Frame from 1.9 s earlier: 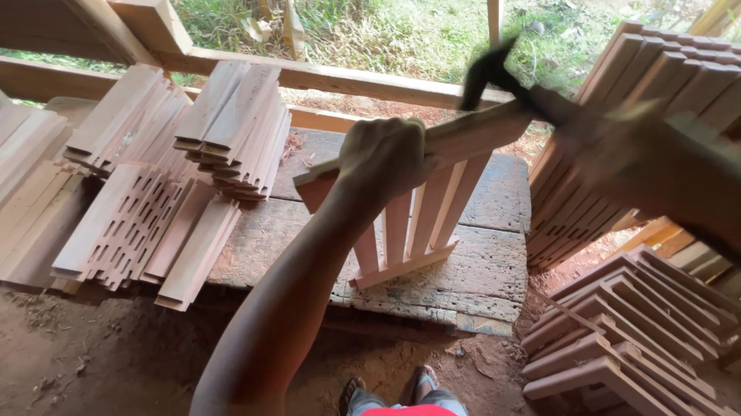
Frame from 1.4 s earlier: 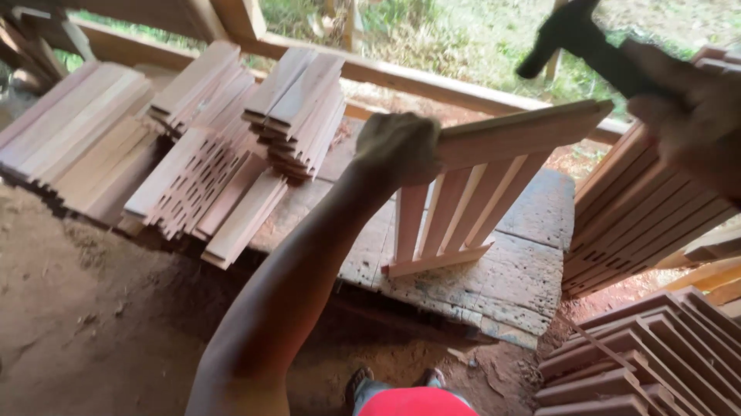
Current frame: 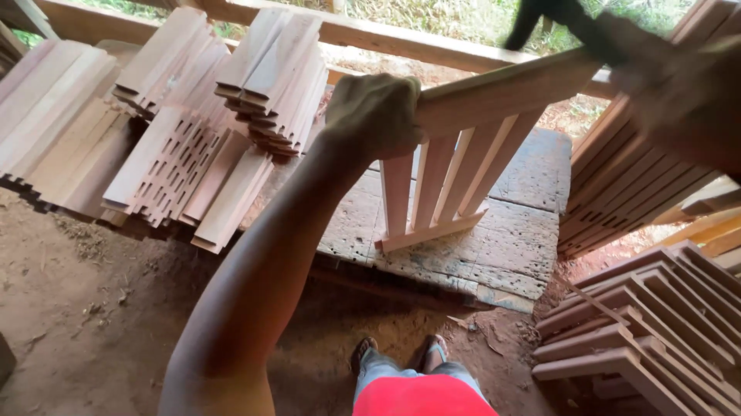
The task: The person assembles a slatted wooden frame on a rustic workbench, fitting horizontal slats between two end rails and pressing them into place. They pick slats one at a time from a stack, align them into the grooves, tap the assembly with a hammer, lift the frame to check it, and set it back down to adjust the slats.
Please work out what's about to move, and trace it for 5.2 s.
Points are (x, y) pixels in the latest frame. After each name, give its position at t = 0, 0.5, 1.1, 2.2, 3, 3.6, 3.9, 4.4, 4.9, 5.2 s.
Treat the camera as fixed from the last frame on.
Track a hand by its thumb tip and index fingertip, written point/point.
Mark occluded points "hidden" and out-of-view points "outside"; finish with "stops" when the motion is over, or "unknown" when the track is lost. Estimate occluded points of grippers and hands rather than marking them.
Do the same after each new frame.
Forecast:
slatted wooden frame: (446, 168) (459, 167) (483, 169) (387, 87) (365, 210) (385, 240) (377, 236) (383, 242) stops
claw hammer: (602, 40) (668, 63) (530, 400) (518, 282) (518, 282) (518, 282) (523, 285) (546, 298) (517, 200) (516, 196)
left hand: (408, 126)/(397, 115) (409, 128)/(393, 107) (498, 111)/(447, 102) (370, 54)/(353, 44) (285, 173)/(268, 166) (325, 213)/(313, 213) (413, 250)/(408, 228) (435, 237)/(423, 216) stops
right hand: (637, 56)/(613, 8) (676, 97)/(664, 47) (523, 412)/(523, 407) (434, 265)/(441, 265) (453, 273)/(463, 277) (464, 289)/(489, 292) (518, 307)/(536, 298) (537, 301)/(553, 294) (497, 197)/(500, 191) (484, 199)/(487, 202)

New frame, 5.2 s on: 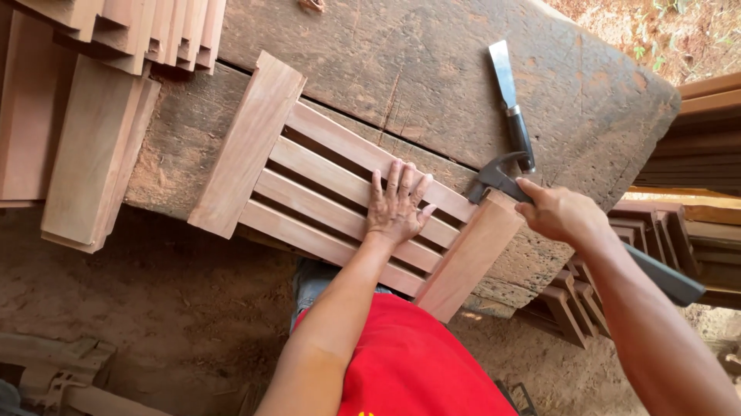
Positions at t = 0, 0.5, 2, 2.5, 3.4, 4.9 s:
claw hammer: (573, 222) (560, 231) (522, 292) (504, 274) stops
left hand: (433, 207)/(427, 171) (431, 207)/(425, 173) (424, 203)/(414, 166) (333, 169)/(328, 144) (209, 174)/(162, 158) (227, 143)/(195, 121)
right hand: (522, 199)/(523, 190) (518, 212)/(524, 189) (520, 266)/(531, 259) (445, 288)/(459, 277) (434, 245)/(455, 241) (421, 282)/(428, 282)

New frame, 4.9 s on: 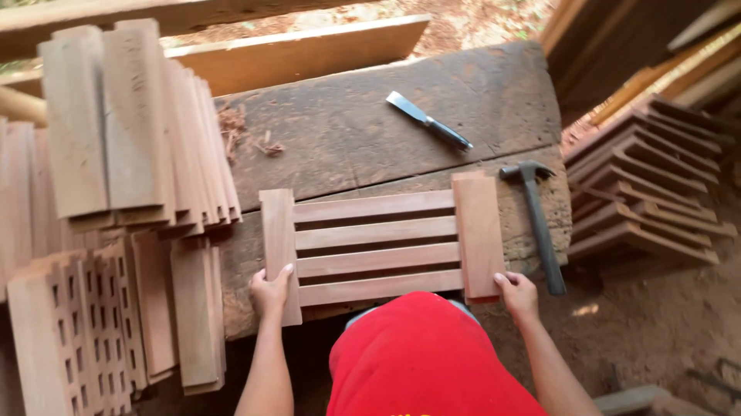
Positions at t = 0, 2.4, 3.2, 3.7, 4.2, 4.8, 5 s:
slatted wooden frame: (376, 247) (375, 231) (363, 229) (365, 238) (399, 253) (412, 243) (408, 246)
claw hammer: (540, 225) (540, 225) (541, 204) (563, 175) (508, 139) (526, 141) (526, 141)
left hand: (290, 270)/(266, 272) (378, 261)/(344, 278) (369, 256)/(334, 286) (373, 267)/(346, 294) (415, 270)/(405, 302) (391, 301)/(393, 297) (391, 299)/(394, 295)
right hand: (494, 275)/(503, 274) (562, 333)/(555, 328) (540, 263)/(541, 249) (559, 224)/(559, 220) (523, 183)/(522, 167) (498, 216)/(511, 188) (483, 230)/(513, 192)

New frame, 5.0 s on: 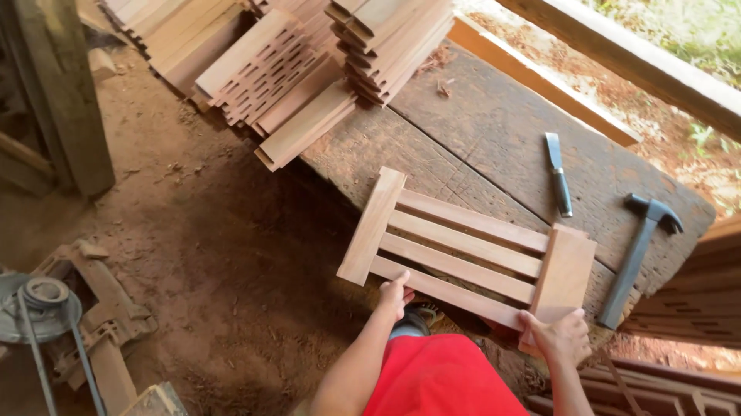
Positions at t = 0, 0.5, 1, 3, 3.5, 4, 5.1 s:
slatted wooden frame: (460, 257) (467, 278) (466, 268) (475, 222) (483, 209) (483, 209) (482, 217)
narrow wooden rail piece: (306, 125) (306, 125) (306, 125) (306, 125) (306, 125) (320, 126) (351, 169)
left hand: (406, 272)/(408, 276) (408, 291)/(410, 296) (405, 270)/(407, 279) (448, 216)/(429, 200) (354, 247)/(349, 233) (306, 162)/(298, 144) (329, 189)/(331, 168)
right hand: (521, 310)/(576, 318) (523, 345)/(579, 360) (526, 339)/(579, 356) unknown

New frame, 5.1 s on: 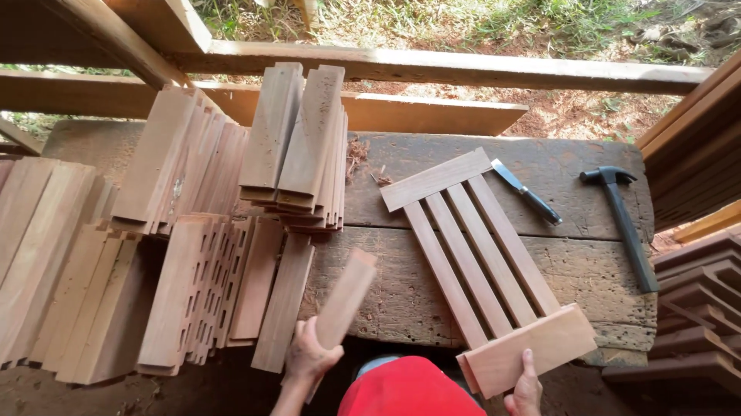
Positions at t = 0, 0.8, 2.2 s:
slatted wooden frame: (480, 263) (491, 257) (493, 247)
narrow wooden rail piece: (340, 309) (421, 239) (456, 230)
left hand: (335, 345)/(319, 320) (411, 262)/(400, 232) (417, 270)/(409, 242)
right hand: (531, 354)/(521, 357) (551, 371)/(547, 370) (526, 361)/(529, 365)

